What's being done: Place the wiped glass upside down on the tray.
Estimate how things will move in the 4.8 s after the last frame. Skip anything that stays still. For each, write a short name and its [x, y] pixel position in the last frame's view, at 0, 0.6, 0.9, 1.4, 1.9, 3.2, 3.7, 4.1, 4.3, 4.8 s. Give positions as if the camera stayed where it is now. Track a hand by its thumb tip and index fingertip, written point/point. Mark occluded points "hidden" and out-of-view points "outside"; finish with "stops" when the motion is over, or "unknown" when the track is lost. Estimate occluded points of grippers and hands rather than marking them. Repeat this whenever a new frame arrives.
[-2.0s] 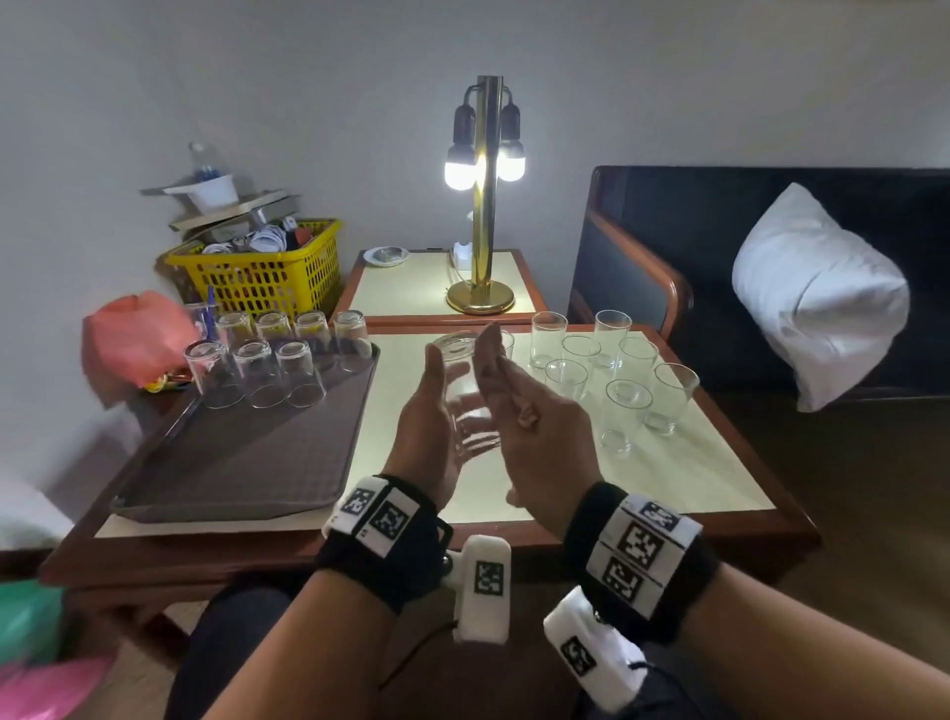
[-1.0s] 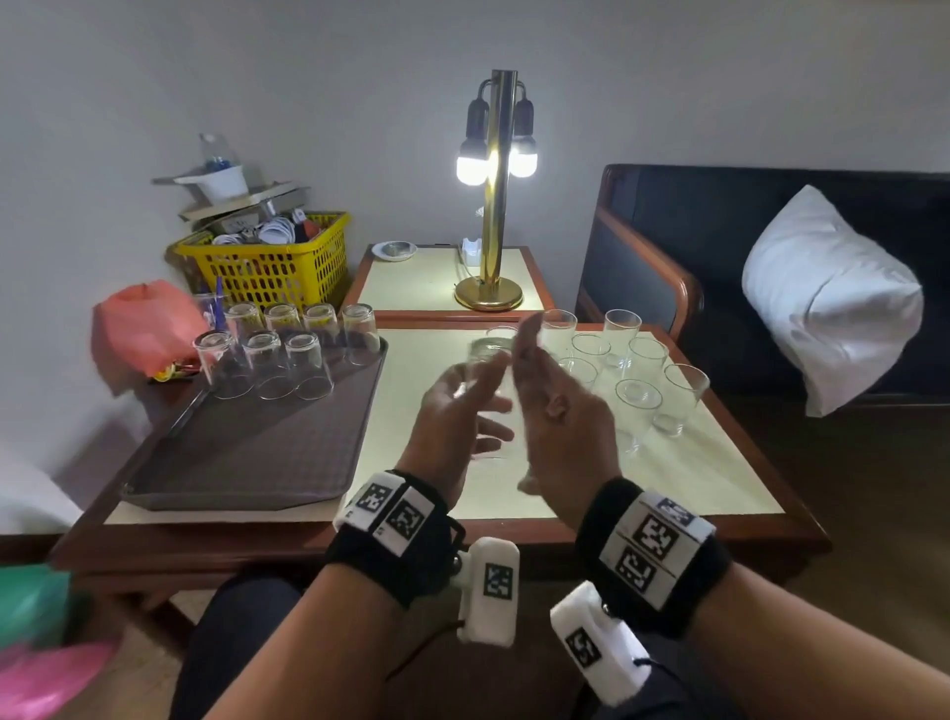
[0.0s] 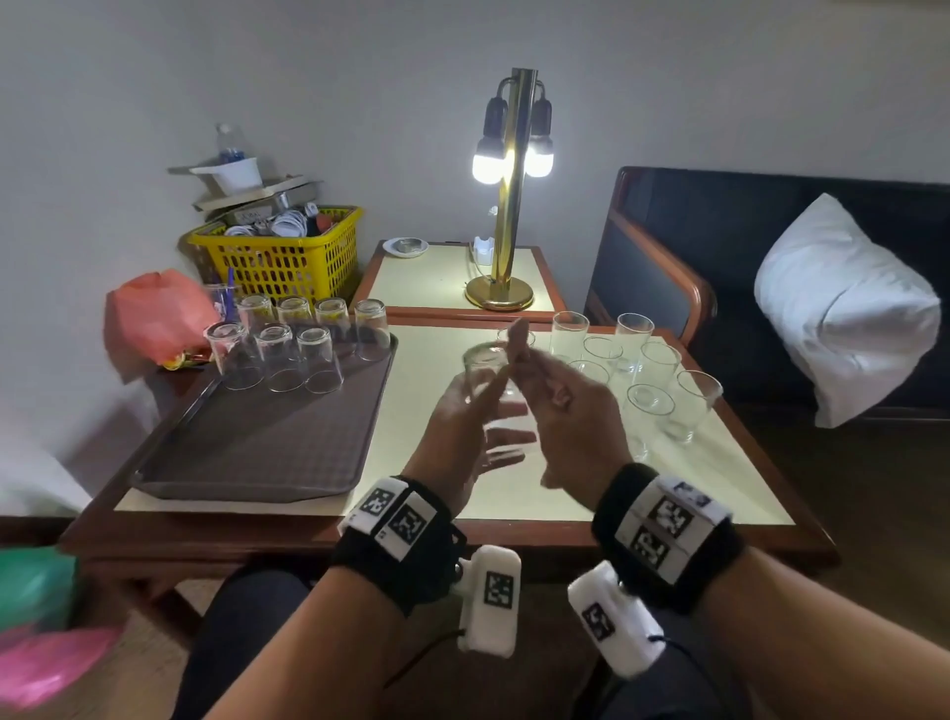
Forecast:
clear drinking glass: [493, 404] [471, 446] [477, 444] [477, 450] [488, 445] [478, 446] [480, 444] [487, 452] [477, 451] [491, 455]
small pinkish cloth: [531, 371] [497, 415] [502, 410] [502, 430] [497, 417] [514, 420] [502, 422] [513, 415] [512, 428] [506, 424]
left hand: [509, 362]/[507, 367] [514, 456]/[465, 408] [521, 453]/[469, 401] [521, 461]/[472, 408] [532, 460]/[486, 411] [520, 455]/[471, 400] [520, 456]/[474, 401] [525, 464]/[477, 402] [518, 464]/[474, 407] [529, 469]/[485, 410]
right hand: [523, 368]/[520, 339] [514, 422]/[477, 410] [516, 418]/[482, 403] [523, 434]/[482, 424] [508, 431]/[476, 412] [536, 423]/[493, 408] [523, 430]/[481, 411] [535, 420]/[492, 401] [533, 432]/[489, 416] [523, 436]/[480, 417]

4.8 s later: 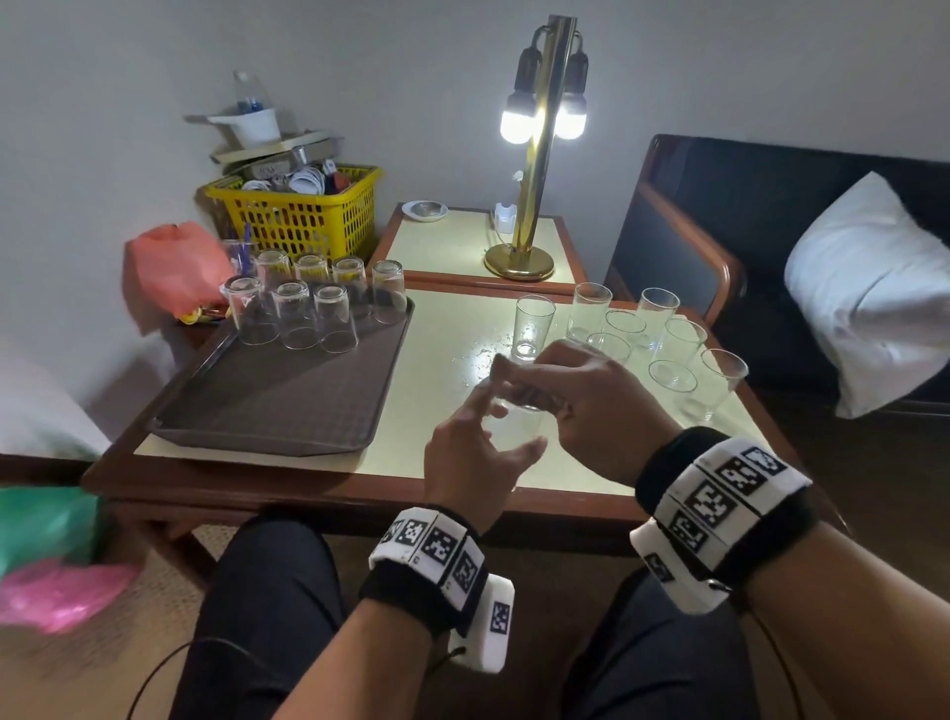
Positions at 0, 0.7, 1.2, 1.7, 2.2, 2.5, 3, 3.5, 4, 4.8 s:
clear drinking glass: [509, 420] [456, 387] [472, 399] [505, 375] [513, 371] [499, 372] [507, 371] [501, 372] [510, 363] [499, 364]
small pinkish cloth: [527, 389] [557, 382] [512, 433] [516, 392] [520, 389] [519, 393] [525, 391] [520, 393] [526, 386] [517, 387]
left hand: [547, 436]/[505, 375] [447, 351]/[418, 363] [466, 357]/[459, 367] [501, 344]/[466, 338] [524, 342]/[476, 331] [518, 340]/[473, 338] [523, 339]/[474, 325] [516, 341]/[472, 329] [516, 328]/[474, 318] [508, 326]/[473, 321]
right hand: [544, 402]/[501, 380] [557, 387]/[547, 365] [516, 462]/[469, 398] [516, 430]/[482, 354] [521, 438]/[480, 373] [505, 448]/[475, 403] [509, 450]/[488, 405] [502, 450]/[474, 391] [512, 442]/[475, 378] [497, 447]/[468, 377]

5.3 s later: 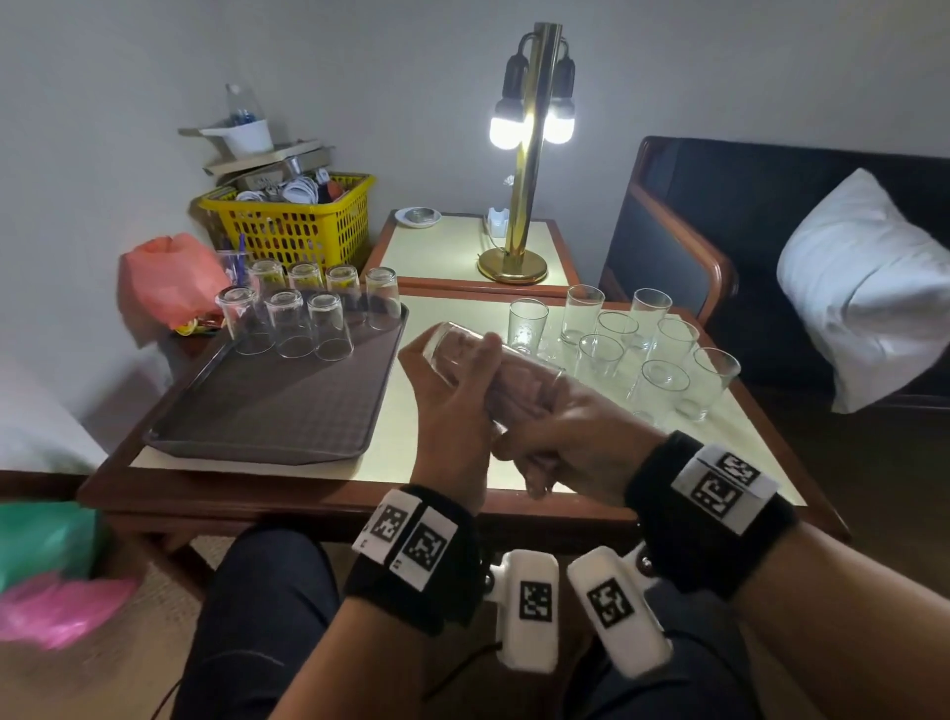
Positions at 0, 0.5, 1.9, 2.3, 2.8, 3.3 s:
right hand: [486, 451]/[453, 374] [493, 453]/[462, 393] [501, 441]/[471, 378] [496, 443]/[467, 375] [498, 451]/[463, 388] [496, 449]/[457, 379]

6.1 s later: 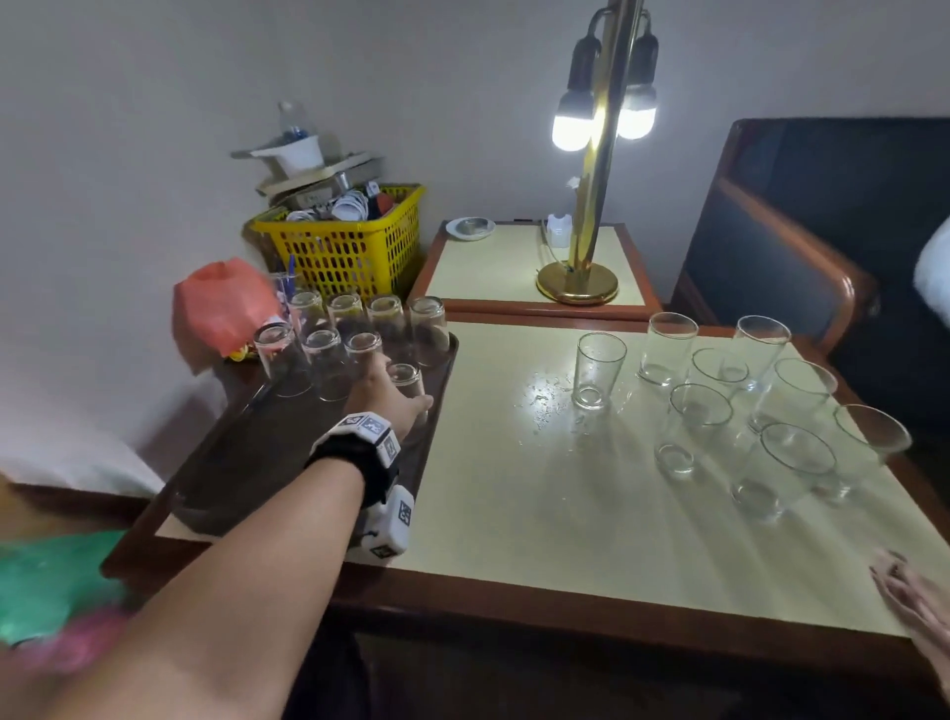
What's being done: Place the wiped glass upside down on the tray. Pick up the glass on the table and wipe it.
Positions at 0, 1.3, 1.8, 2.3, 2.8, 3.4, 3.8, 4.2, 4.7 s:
clear drinking glass: [690, 429] [690, 429] [690, 429] [680, 424] [705, 489] [579, 419] [582, 422] [590, 422] [598, 415]
small pinkish cloth: hidden [900, 602] [898, 595] [891, 590] [797, 418] [691, 426] [658, 461] [641, 458] [645, 488]

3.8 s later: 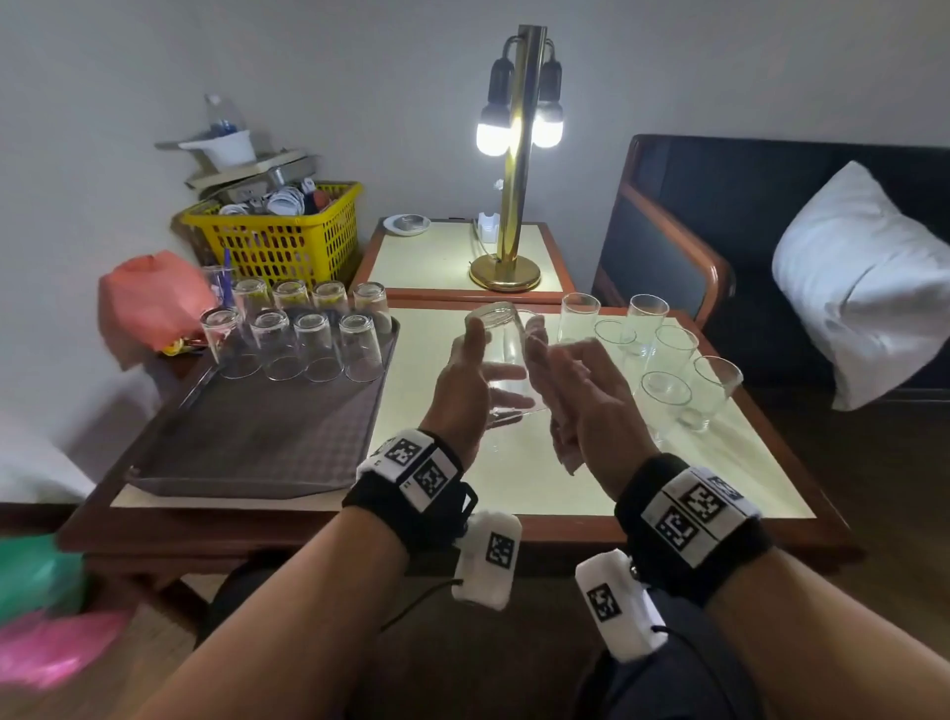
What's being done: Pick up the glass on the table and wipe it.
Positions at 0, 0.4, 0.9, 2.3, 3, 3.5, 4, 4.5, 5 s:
clear drinking glass: [500, 364] [505, 361] [510, 353] [528, 355] [503, 339] [517, 349] [528, 355] stops
small pinkish cloth: [551, 379] [539, 378] [542, 398] [569, 374] [550, 372] [560, 362] [573, 353] stops
left hand: [477, 319]/[500, 337] [491, 317]/[517, 331] [513, 306]/[532, 334] [523, 304]/[537, 330] [504, 284]/[524, 320] [530, 288]/[529, 319] [548, 308]/[534, 332] [540, 310]/[533, 329] [533, 307]/[530, 328]
right hand: [554, 351]/[549, 371] [550, 345]/[547, 316] [555, 354]/[539, 340] [557, 366]/[563, 325] [541, 369]/[552, 321] [543, 363]/[559, 308] [554, 362]/[565, 304] [551, 357]/[564, 307] [556, 348]/[559, 308]

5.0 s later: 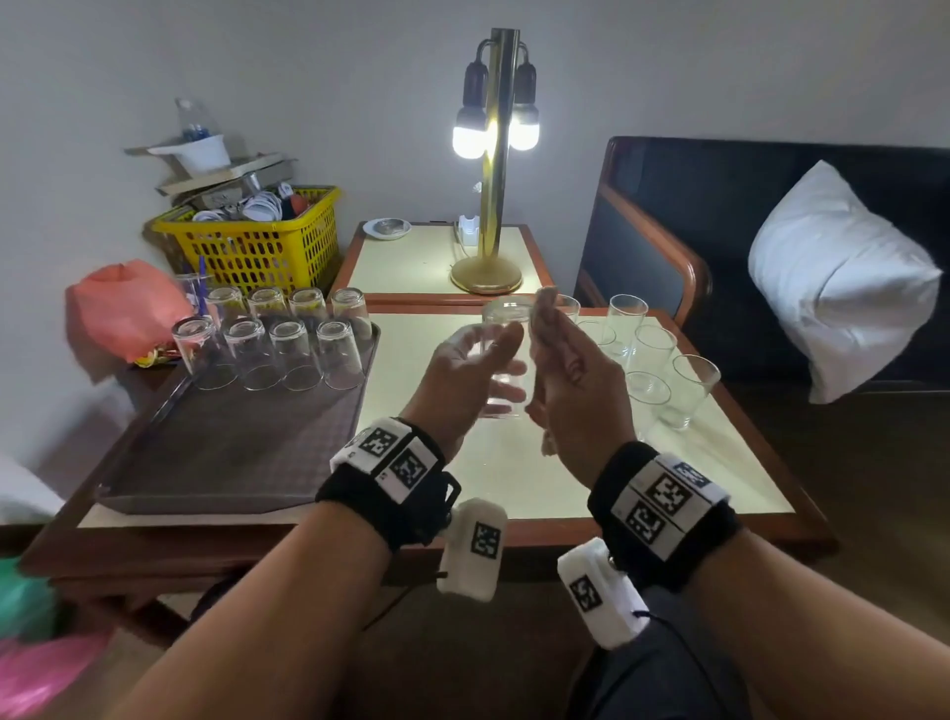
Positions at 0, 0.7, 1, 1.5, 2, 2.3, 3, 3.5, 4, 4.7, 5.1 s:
clear drinking glass: [506, 356] [486, 356] [502, 361] [497, 363] [491, 353] [497, 358] [466, 338] [481, 354] [500, 351] [463, 335] [494, 348]
small pinkish cloth: [548, 356] [525, 367] [545, 348] [538, 359] [529, 367] [536, 359] [509, 368] [524, 364] [541, 338] [508, 365] [536, 336]
left hand: [508, 312]/[507, 333] [488, 308]/[497, 338] [514, 321]/[507, 344] [495, 313]/[505, 341] [480, 304]/[501, 333] [497, 310]/[509, 339] [480, 287]/[492, 319] [500, 297]/[495, 321] [508, 311]/[508, 334] [446, 283]/[481, 311] [484, 310]/[492, 332]
right hand: [532, 352]/[534, 312] [509, 355]/[516, 318] [530, 338]/[530, 301] [526, 342]/[526, 312] [520, 348]/[521, 311] [527, 337]/[528, 306] [508, 361]/[514, 316] [522, 352]/[525, 308] [530, 328]/[532, 300] [501, 350]/[500, 311] [527, 319]/[520, 299]

